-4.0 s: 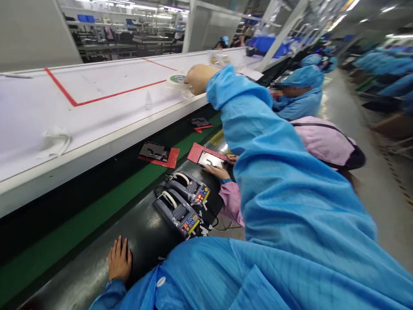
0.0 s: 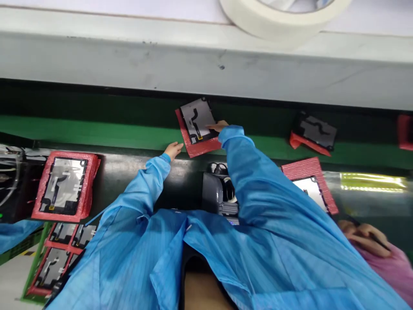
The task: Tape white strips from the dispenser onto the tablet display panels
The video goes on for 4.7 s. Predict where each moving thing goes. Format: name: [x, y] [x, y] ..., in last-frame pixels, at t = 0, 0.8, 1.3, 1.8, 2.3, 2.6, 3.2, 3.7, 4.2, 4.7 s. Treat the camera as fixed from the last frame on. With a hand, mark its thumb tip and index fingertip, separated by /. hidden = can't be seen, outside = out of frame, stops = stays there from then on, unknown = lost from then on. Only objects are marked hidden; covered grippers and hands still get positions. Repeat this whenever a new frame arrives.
tablet display panel: [199, 120] [160, 174] [160, 184] [155, 192] stops
red bubble wrap sleeve: [199, 130] [160, 180] [161, 183] [157, 188] [155, 194] stops
white tape strip: hidden hidden hidden hidden [220, 234] [174, 211] [153, 183] [154, 183] hidden hidden
white tape strip: hidden hidden hidden hidden hidden hidden hidden hidden [228, 224] [241, 231]
left hand: [182, 143]/[180, 142] [149, 184]/[144, 178] [138, 186]/[138, 188] [136, 187]/[138, 187] [139, 188]/[139, 183] [149, 196]/[153, 188] [150, 199]/[155, 186] [150, 197]/[155, 183] [159, 196]/[162, 184] [163, 198]/[166, 187]
right hand: [204, 129]/[211, 128] [172, 189]/[177, 186] [167, 196]/[170, 202] [175, 209]/[176, 212] [227, 232]/[221, 236] [180, 208]/[179, 212] [158, 181]/[158, 183] [170, 190]/[173, 195] [232, 229]/[225, 228] [238, 231]/[238, 230]

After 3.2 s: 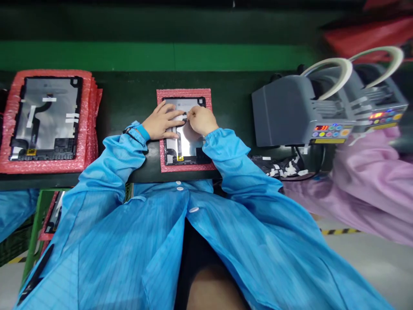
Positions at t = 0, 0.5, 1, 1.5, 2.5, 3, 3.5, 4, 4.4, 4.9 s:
white tape strip: hidden hidden [315, 145] [342, 148] [248, 116] [227, 115] [220, 118] [218, 122] [215, 126] [205, 126]
white tape strip: hidden hidden hidden [309, 145] [217, 129] [206, 130] [204, 132] stops
left hand: [180, 139]/[183, 125] [181, 137]/[183, 120] [198, 126]/[196, 115] [205, 127]/[202, 119] [212, 128]/[206, 131] [203, 128]/[198, 131] [204, 130]/[196, 132] [200, 131]/[194, 124] [207, 119]/[200, 121] [199, 123]/[196, 126]
right hand: [188, 116]/[187, 120] [211, 118]/[216, 125] [324, 146]/[306, 153] [333, 148]/[327, 151] [225, 132]/[239, 120] [207, 128]/[224, 120] [205, 131]/[218, 121] unknown

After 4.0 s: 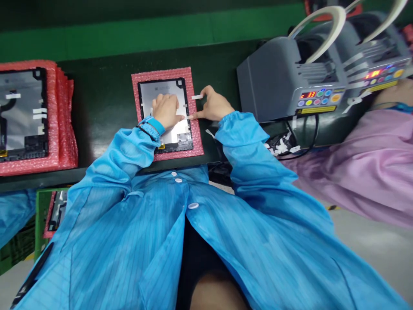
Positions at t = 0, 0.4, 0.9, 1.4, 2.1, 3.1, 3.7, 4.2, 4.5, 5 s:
tablet display panel: outside outside outside outside outside hidden [222, 11] [190, 19] [168, 98] [166, 109]
red bubble wrap sleeve: outside outside outside outside outside hidden [220, 12] [190, 39] [171, 109] [169, 118]
white tape strip: [196, 103] [193, 107] [185, 110] [184, 113] [185, 113] [185, 113] [185, 113] [185, 113] hidden hidden
left hand: [184, 117]/[177, 110] [186, 102]/[181, 106] [181, 108]/[178, 111] [184, 109]/[178, 112] [179, 113]/[177, 108] [156, 53]/[152, 56] [206, 5]/[202, 11] [163, 43]/[165, 33] [152, 124]/[149, 120] [145, 134]/[143, 145]

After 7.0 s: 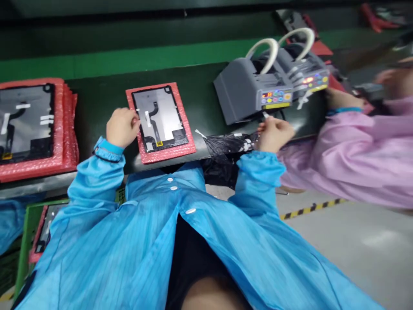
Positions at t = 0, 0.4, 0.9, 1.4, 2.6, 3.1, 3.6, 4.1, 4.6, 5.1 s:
white tape strip: [266, 115] [170, 102] [156, 107] stops
white tape strip: hidden hidden hidden hidden [295, 113] [230, 94] [195, 93] [190, 99] [188, 101] [180, 110]
white tape strip: hidden hidden hidden hidden [264, 115] [205, 118] [183, 114] [179, 118] stops
left hand: [139, 122]/[139, 123] [154, 122]/[157, 115] [155, 123]/[158, 114] [154, 121]/[156, 111] [193, 116]/[191, 109] [207, 114]/[198, 114] [178, 112]/[175, 116] [175, 116]/[172, 119] [178, 117]/[172, 117] [177, 109]/[173, 112]
right hand: [270, 113]/[263, 124] [176, 103]/[179, 109] [160, 106]/[162, 109] [169, 102]/[180, 107] [276, 110]/[282, 119] [208, 117]/[223, 102] [183, 113]/[193, 101] [177, 114]/[187, 104] [176, 117]/[185, 106] [176, 114]/[181, 115]

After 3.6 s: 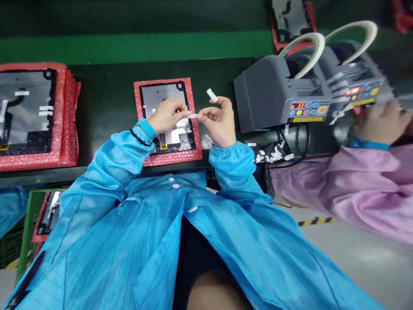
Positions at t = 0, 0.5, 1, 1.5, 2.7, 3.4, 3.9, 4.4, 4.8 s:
tablet display panel: [290, 19] [290, 19] [290, 19] [290, 19] [290, 19] [290, 19] [234, 1] outside [162, 86]
red bubble wrap sleeve: [294, 36] [294, 36] [294, 36] [294, 36] [294, 36] [294, 36] [231, 30] [198, 27] [172, 126]
white tape strip: [212, 95] [204, 99] [200, 101] [191, 111] [187, 113] [186, 114] [186, 114] [186, 114] hidden
left hand: [188, 113]/[184, 117] [184, 115]/[180, 118] [187, 116]/[180, 116] [187, 108]/[182, 111] [183, 112]/[178, 114] [162, 95]/[160, 93] [131, 80]/[133, 81] [136, 69]/[130, 70] [157, 92]/[158, 89]
right hand: [194, 115]/[207, 101] [187, 114]/[199, 103] [185, 116]/[197, 104] [185, 115]/[192, 116] [189, 115]/[193, 117] [198, 118]/[188, 116] unknown

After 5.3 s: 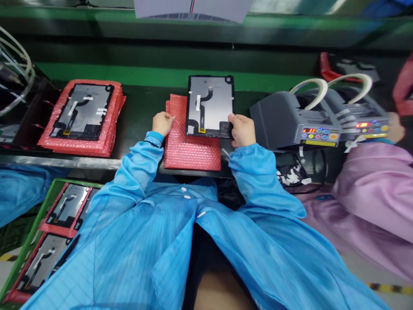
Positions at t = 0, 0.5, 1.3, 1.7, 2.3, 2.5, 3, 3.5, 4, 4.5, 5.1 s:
tablet display panel: [210, 106] [193, 129] stops
white tape strip: hidden hidden [307, 149] [265, 136] [190, 118] [189, 119] [191, 118] [191, 118] hidden hidden hidden
white tape strip: hidden hidden hidden hidden hidden hidden hidden [306, 149] [338, 156] [342, 153] [250, 118]
white tape strip: hidden hidden hidden hidden hidden hidden hidden hidden hidden [304, 149] [225, 133]
left hand: [173, 119]/[170, 121] [167, 121]/[167, 125] [187, 119]/[182, 119] [185, 128]/[188, 126] [186, 133]/[190, 128] [187, 132]/[192, 124] [186, 131]/[191, 122] [193, 122]/[197, 113] [210, 122]/[211, 118] [217, 128]/[218, 125] [225, 131]/[214, 134]
right hand: [225, 114]/[233, 126] [209, 134]/[212, 144] [316, 149]/[293, 158] [269, 138]/[267, 147] [194, 119]/[193, 123] [195, 118]/[193, 122] [226, 122]/[228, 133] [316, 144]/[300, 154] [328, 157]/[319, 158] [315, 150]/[328, 153] [228, 131]/[245, 124]

